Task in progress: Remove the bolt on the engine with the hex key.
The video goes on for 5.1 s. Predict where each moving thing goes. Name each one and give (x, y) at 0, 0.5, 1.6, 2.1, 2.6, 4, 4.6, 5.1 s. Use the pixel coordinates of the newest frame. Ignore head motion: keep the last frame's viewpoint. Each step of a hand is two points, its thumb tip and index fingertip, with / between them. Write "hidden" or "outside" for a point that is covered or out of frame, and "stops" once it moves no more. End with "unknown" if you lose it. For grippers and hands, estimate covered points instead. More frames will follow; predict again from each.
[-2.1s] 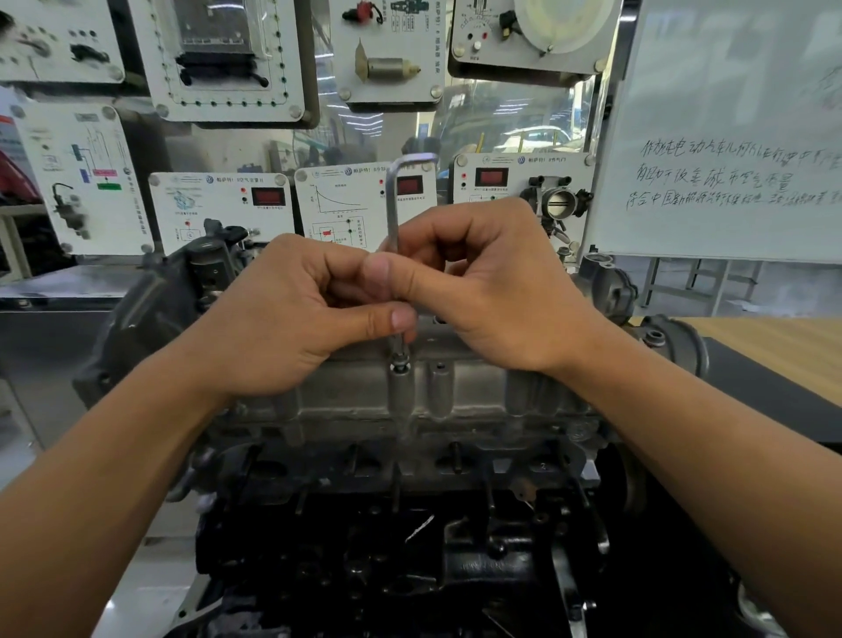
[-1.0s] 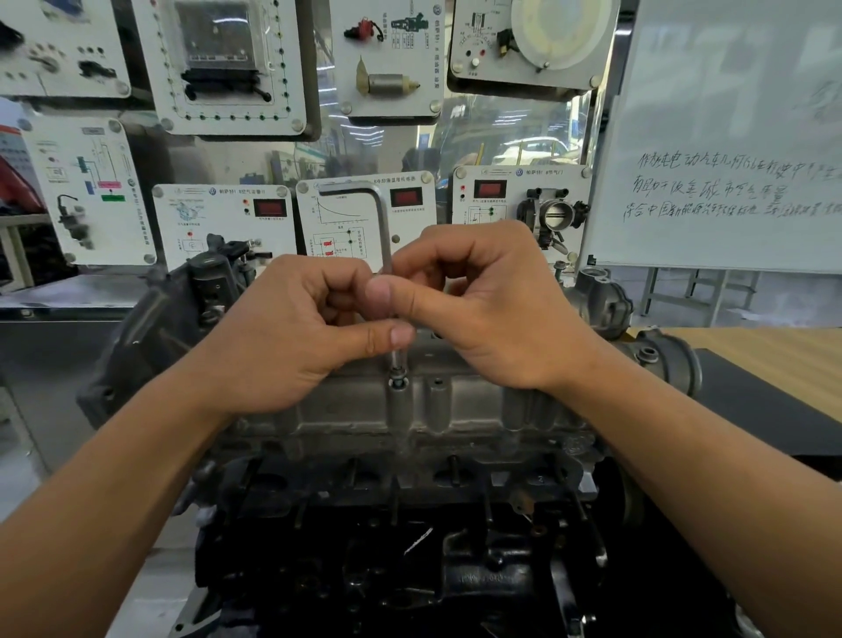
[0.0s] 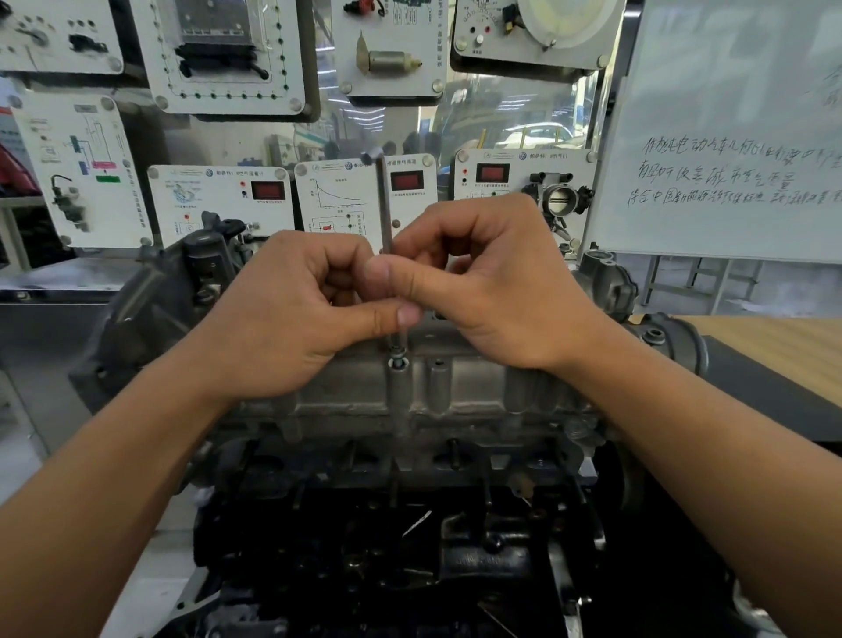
L-shaped silver hex key: (387, 245) (383, 243) (387, 240) (388, 238) (372, 238) (398, 232) (398, 237) (384, 236)
left hand: (418, 318)/(391, 304) (400, 316)/(422, 310) (433, 319)/(409, 306) (401, 309)/(426, 302) (415, 317)/(397, 290) (399, 314)/(434, 298) (414, 321)/(413, 301) (400, 314)/(423, 306)
right hand: (373, 267)/(391, 269) (383, 260)/(386, 287) (374, 254)/(383, 269) (390, 248)/(379, 269) (375, 260)/(385, 264) (387, 248)/(398, 293) (376, 266)/(386, 277) (386, 254)/(370, 270)

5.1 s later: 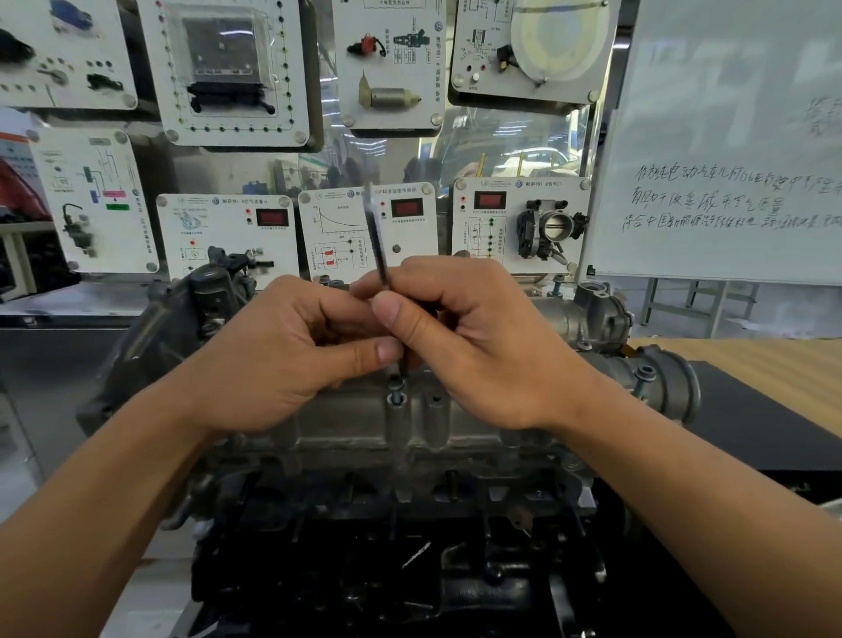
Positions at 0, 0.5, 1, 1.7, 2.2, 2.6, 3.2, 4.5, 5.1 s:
L-shaped silver hex key: (383, 276) (395, 272) (392, 270) (388, 271) (391, 267) (385, 271) (398, 265) (356, 246) (230, 270)
silver socket-head bolt: (396, 391) (397, 393) (398, 393) (399, 390) (396, 388) (396, 387) (396, 387) (374, 390) (374, 390)
left hand: (398, 351)/(420, 341) (398, 353)/(414, 340) (416, 349)/(407, 323) (421, 347)/(425, 317) (415, 346)/(407, 323) (425, 347)/(401, 332) (407, 346)/(395, 333) (424, 385)/(407, 393) (274, 352)/(302, 342)
right hand: (385, 294)/(370, 307) (391, 285)/(379, 296) (388, 288)/(386, 299) (389, 289)/(379, 296) (380, 303)/(383, 299) (381, 298)/(390, 298) (380, 293)/(385, 297) (354, 237)/(364, 281) (234, 288)/(236, 314)

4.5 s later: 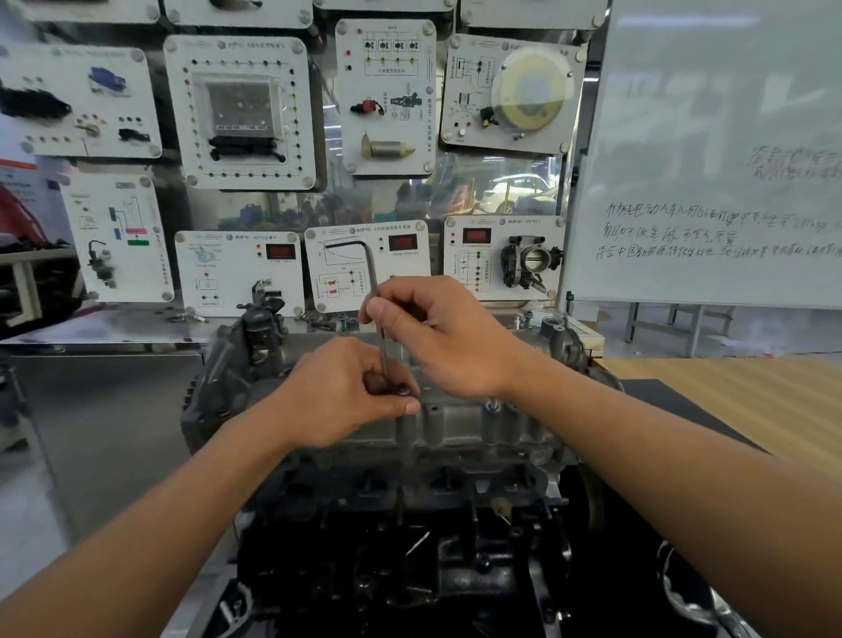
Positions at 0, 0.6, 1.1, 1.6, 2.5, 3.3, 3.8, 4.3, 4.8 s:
L-shaped silver hex key: (378, 305) (292, 324) (305, 342) (306, 336) (303, 338) (303, 338) (299, 336) (299, 346) (298, 339)
left hand: (425, 403)/(414, 408) (323, 381)/(338, 373) (327, 384)/(302, 404) (332, 386)/(300, 396) (312, 359)/(329, 349) (328, 367)/(321, 358) (310, 375)/(329, 363) (311, 383)/(323, 369) (327, 381)/(322, 362)
right hand: (377, 302)/(383, 329) (294, 336)/(296, 354) (293, 308)/(313, 335) (297, 300)/(297, 334) (293, 321)/(298, 329) (285, 331)/(306, 338) (296, 326)/(303, 348) (281, 342)/(298, 349) (287, 343)/(300, 354)

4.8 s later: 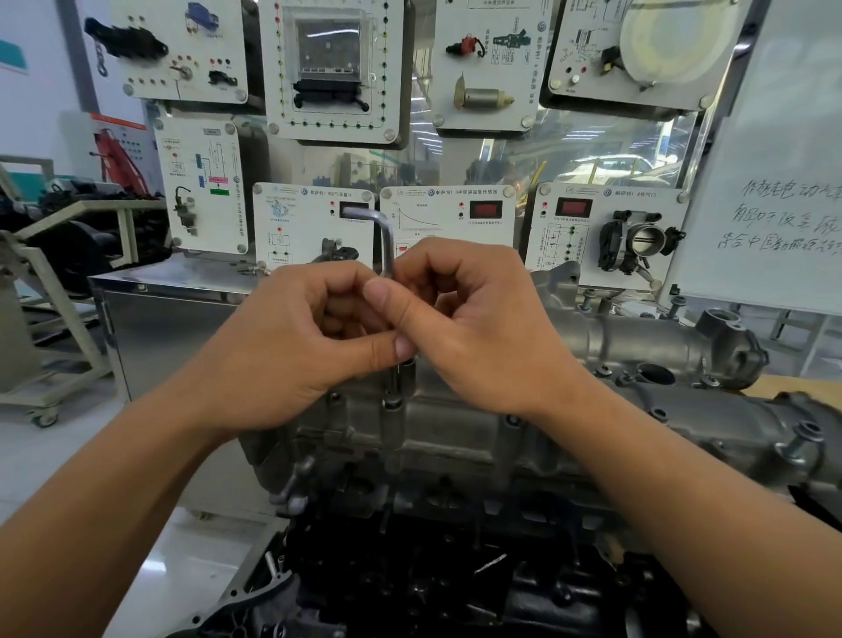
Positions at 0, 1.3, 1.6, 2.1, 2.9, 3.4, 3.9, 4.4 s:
left hand: (425, 349)/(418, 323) (405, 327)/(411, 320) (417, 332)/(394, 317) (422, 333)/(424, 320) (411, 333)/(407, 325) (404, 331)/(421, 327) (411, 344)/(403, 339) (397, 340)/(424, 332)
right hand: (373, 291)/(389, 308) (389, 275)/(368, 278) (373, 277)/(389, 285) (374, 288)/(385, 291) (374, 283)/(384, 296) (387, 277)/(386, 302) (366, 293)/(391, 304) (387, 275)/(386, 304)

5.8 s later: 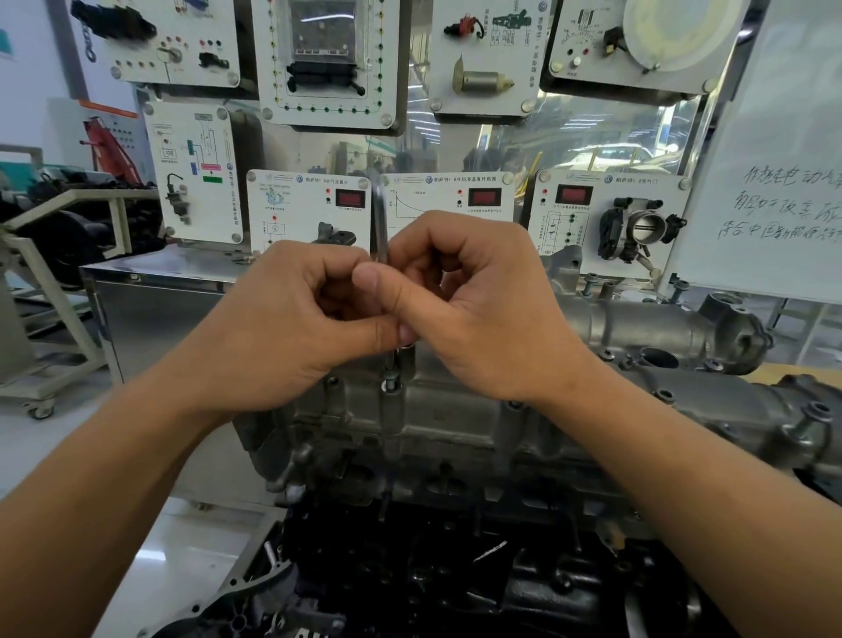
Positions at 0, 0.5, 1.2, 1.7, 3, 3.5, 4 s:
left hand: (425, 333)/(419, 318) (403, 326)/(428, 315) (414, 328)/(397, 322) (415, 327)/(429, 304) (405, 322)/(400, 316) (407, 326)/(407, 307) (397, 315)/(420, 307)
right hand: (367, 271)/(386, 281) (373, 264)/(362, 273) (365, 282)/(389, 288) (388, 270)/(378, 288) (372, 269)/(389, 288) (377, 259)/(387, 285) (388, 254)/(382, 280)

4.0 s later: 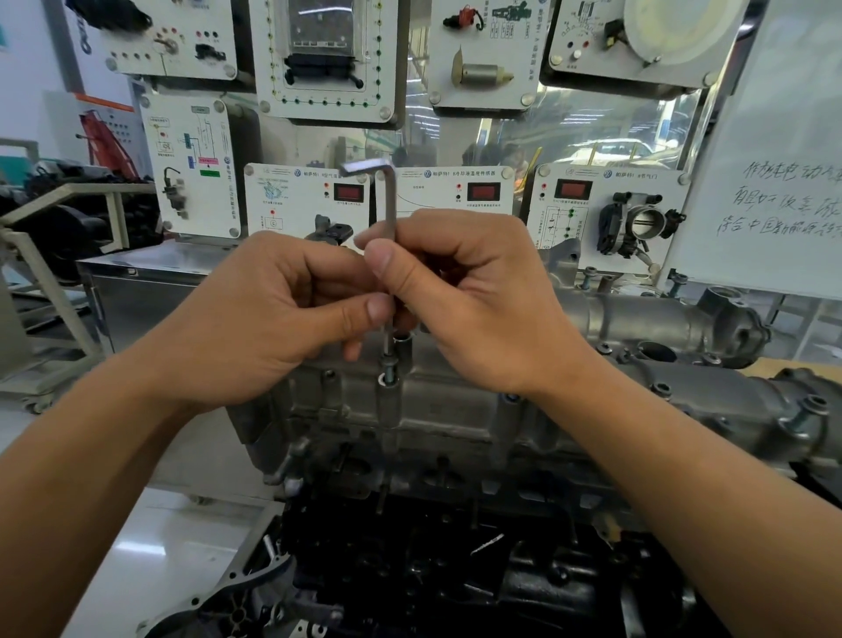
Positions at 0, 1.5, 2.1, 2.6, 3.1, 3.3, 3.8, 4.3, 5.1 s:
L-shaped silver hex key: (389, 250) (379, 249) (377, 244) (378, 238) (372, 213) (313, 213) (245, 237) (259, 246) (278, 244)
left hand: (393, 307)/(416, 299) (413, 318)/(398, 300) (411, 310)/(404, 297) (420, 373)/(406, 335) (410, 377)/(386, 337) (322, 281)/(332, 253) (248, 295)/(278, 261) (273, 300)/(286, 275) (295, 289)/(292, 264)
right hand: (384, 245)/(379, 271) (367, 256)/(372, 266) (362, 253)/(377, 262) (384, 248)/(373, 268) (373, 201)/(364, 225) (313, 219)/(313, 240) (247, 247)/(244, 266) (236, 250)/(240, 261) (246, 247)/(287, 273)

